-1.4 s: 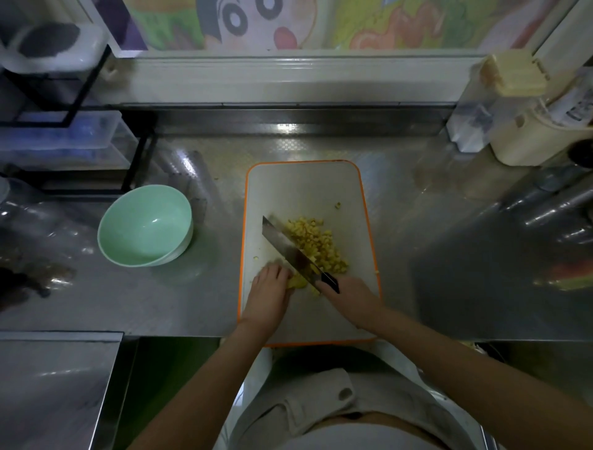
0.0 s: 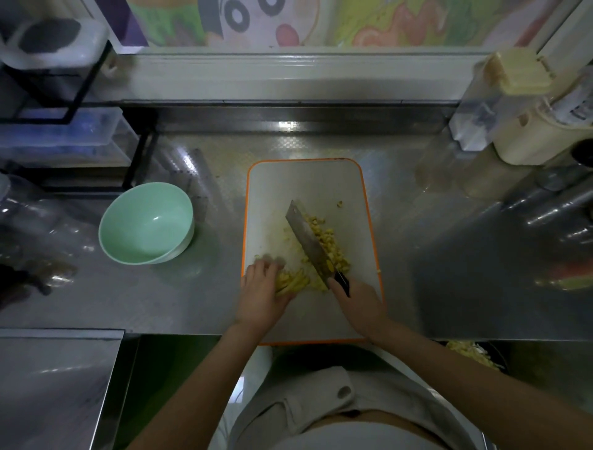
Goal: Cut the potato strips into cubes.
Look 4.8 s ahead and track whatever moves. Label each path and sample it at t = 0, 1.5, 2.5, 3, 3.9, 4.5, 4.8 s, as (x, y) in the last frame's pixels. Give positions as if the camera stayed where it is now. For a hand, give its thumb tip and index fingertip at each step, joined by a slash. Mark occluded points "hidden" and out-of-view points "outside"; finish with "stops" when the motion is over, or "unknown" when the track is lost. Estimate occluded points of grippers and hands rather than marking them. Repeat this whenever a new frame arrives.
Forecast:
kitchen knife with black handle: (315, 249) (306, 253) (306, 252) (305, 254) (297, 261) stops
left hand: (294, 289)/(281, 263) (293, 274)/(291, 269) (284, 271)/(281, 275) (288, 277)/(289, 259) (285, 286)/(286, 264) (283, 291)/(287, 270) (286, 303)/(289, 279)
right hand: (329, 279)/(343, 300) (321, 281)/(332, 298) (322, 280)/(334, 298) (321, 283)/(329, 301) (316, 287)/(324, 297) (319, 288)/(325, 300) (314, 285)/(322, 298)

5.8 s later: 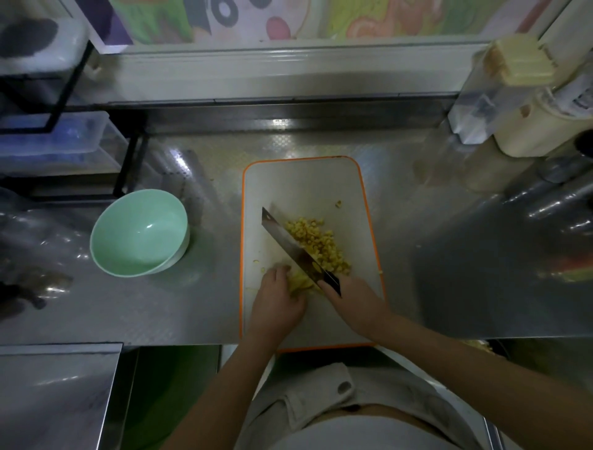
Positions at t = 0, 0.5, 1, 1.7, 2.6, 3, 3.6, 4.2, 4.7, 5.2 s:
kitchen knife with black handle: (296, 252) (296, 260) (298, 256) (299, 262) (296, 261) (299, 254) (294, 266) (292, 261) (297, 258) (292, 269)
left hand: (302, 287)/(290, 265) (289, 282)/(295, 276) (290, 285)/(295, 279) (288, 284)/(293, 281) (288, 286)/(293, 282) (288, 286)/(292, 282) (284, 285)/(288, 284) (284, 291)/(289, 290) (284, 282)/(286, 268) (282, 288)/(286, 283)
right hand: (318, 280)/(329, 293) (318, 288)/(334, 303) (319, 284)/(327, 295) (320, 289)/(335, 306) (318, 287)/(329, 299) (320, 282)/(330, 298) (315, 291)/(326, 304) (317, 287)/(328, 303) (320, 286)/(327, 297) (313, 295)/(323, 306)

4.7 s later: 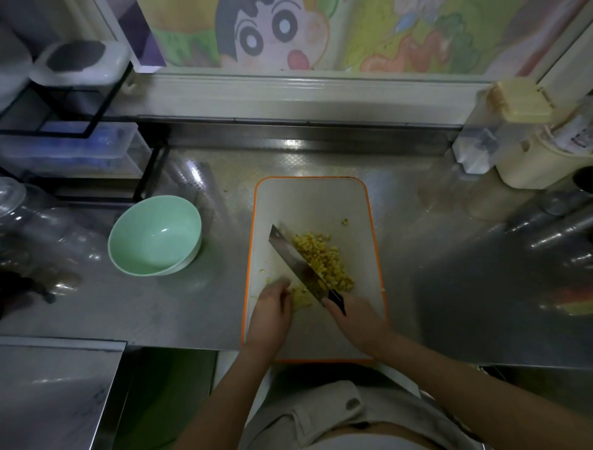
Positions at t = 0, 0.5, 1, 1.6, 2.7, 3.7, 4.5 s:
kitchen knife with black handle: (303, 269) (297, 280) (294, 280) (298, 271) (290, 283) (298, 275) (291, 282)
left hand: (288, 292)/(291, 279) (287, 298)/(290, 294) (286, 301)/(290, 297) (287, 299)/(292, 290) (282, 301)/(287, 299) (292, 303)/(286, 292) (284, 300)/(290, 297)
right hand: (323, 298)/(330, 310) (316, 306)/(325, 318) (314, 308)/(321, 318) (319, 298)/(330, 311) (310, 309)/(315, 319) (319, 301)/(327, 314) (311, 306)/(323, 321)

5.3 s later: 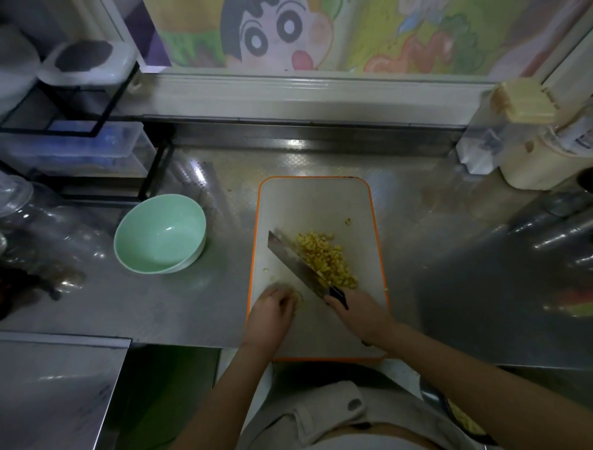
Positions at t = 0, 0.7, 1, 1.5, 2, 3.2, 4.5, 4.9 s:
kitchen knife with black handle: (304, 271) (297, 283) (293, 285) (294, 277) (298, 273) (301, 270) (294, 282) (294, 276)
bunch of potato strips: (296, 296) (294, 303) (295, 302) (291, 301) (293, 301) (293, 306) (291, 306) (283, 306)
left hand: (293, 296)/(294, 290) (285, 301)/(290, 298) (285, 304)/(291, 302) (287, 303)/(290, 300) (292, 305)/(291, 294) (283, 307)/(287, 305) (281, 305)/(286, 302) (287, 313)/(279, 304)
right hand: (325, 293)/(335, 307) (316, 308)/(325, 321) (311, 309)/(318, 321) (317, 301)/(326, 312) (317, 299)/(329, 315) (320, 300)/(329, 314) (314, 307)/(319, 315) (314, 304)/(322, 320)

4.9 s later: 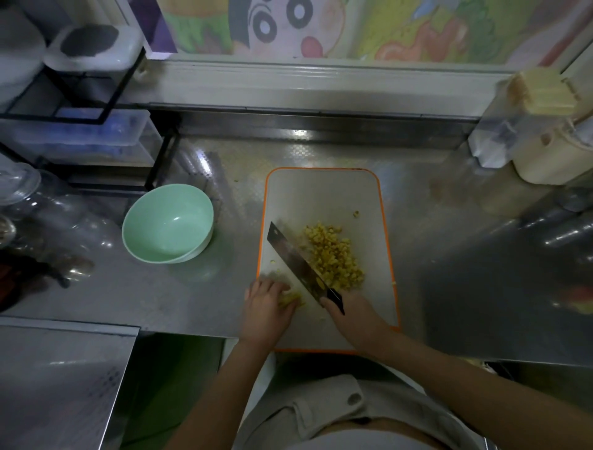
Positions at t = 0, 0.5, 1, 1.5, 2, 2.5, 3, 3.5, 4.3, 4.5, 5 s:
kitchen knife with black handle: (302, 268) (292, 282) (298, 273) (300, 269) (294, 276) (294, 263) (292, 280) (291, 279) (290, 284) (288, 284) (299, 272)
left hand: (294, 304)/(286, 296) (282, 302)/(283, 300) (283, 303)/(284, 300) (288, 302)/(287, 292) (283, 304)/(288, 302) (284, 306)/(289, 302) (280, 305)/(281, 306) (281, 305)/(283, 305) (279, 310)/(281, 309) (280, 310)/(282, 309) (286, 305)/(286, 306)
right hand: (322, 297)/(330, 312) (312, 308)/(317, 315) (319, 299)/(326, 310) (320, 297)/(328, 309) (314, 304)/(318, 314) (314, 290)/(326, 305) (311, 307)/(318, 316) (314, 302)/(317, 308) (311, 311)/(320, 324) (309, 312)/(315, 322) (320, 300)/(325, 309)

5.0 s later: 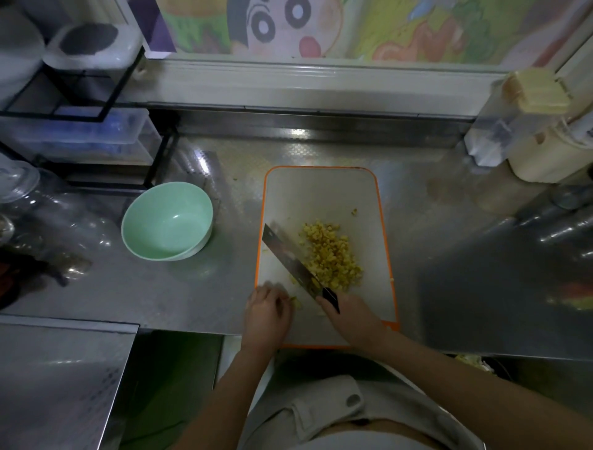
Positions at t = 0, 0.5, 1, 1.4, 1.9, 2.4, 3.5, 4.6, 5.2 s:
kitchen knife with black handle: (297, 269) (288, 285) (288, 281) (306, 255) (313, 255) (301, 265) (286, 276) (307, 277) (283, 252)
left hand: (285, 302)/(285, 302) (279, 308)/(280, 308) (279, 307)/(281, 308) (296, 289)/(292, 285) (299, 278)/(297, 277) (284, 287)/(284, 291) (281, 303)/(284, 305) (322, 259)/(324, 243) (209, 244)/(208, 230)
right hand: (319, 296)/(324, 306) (309, 309)/(318, 322) (311, 304)/(315, 311) (324, 286)/(331, 300) (329, 285)/(336, 300) (320, 294)/(327, 308) (305, 299)/(310, 306) (324, 296)/(335, 291) (309, 268)/(322, 271)

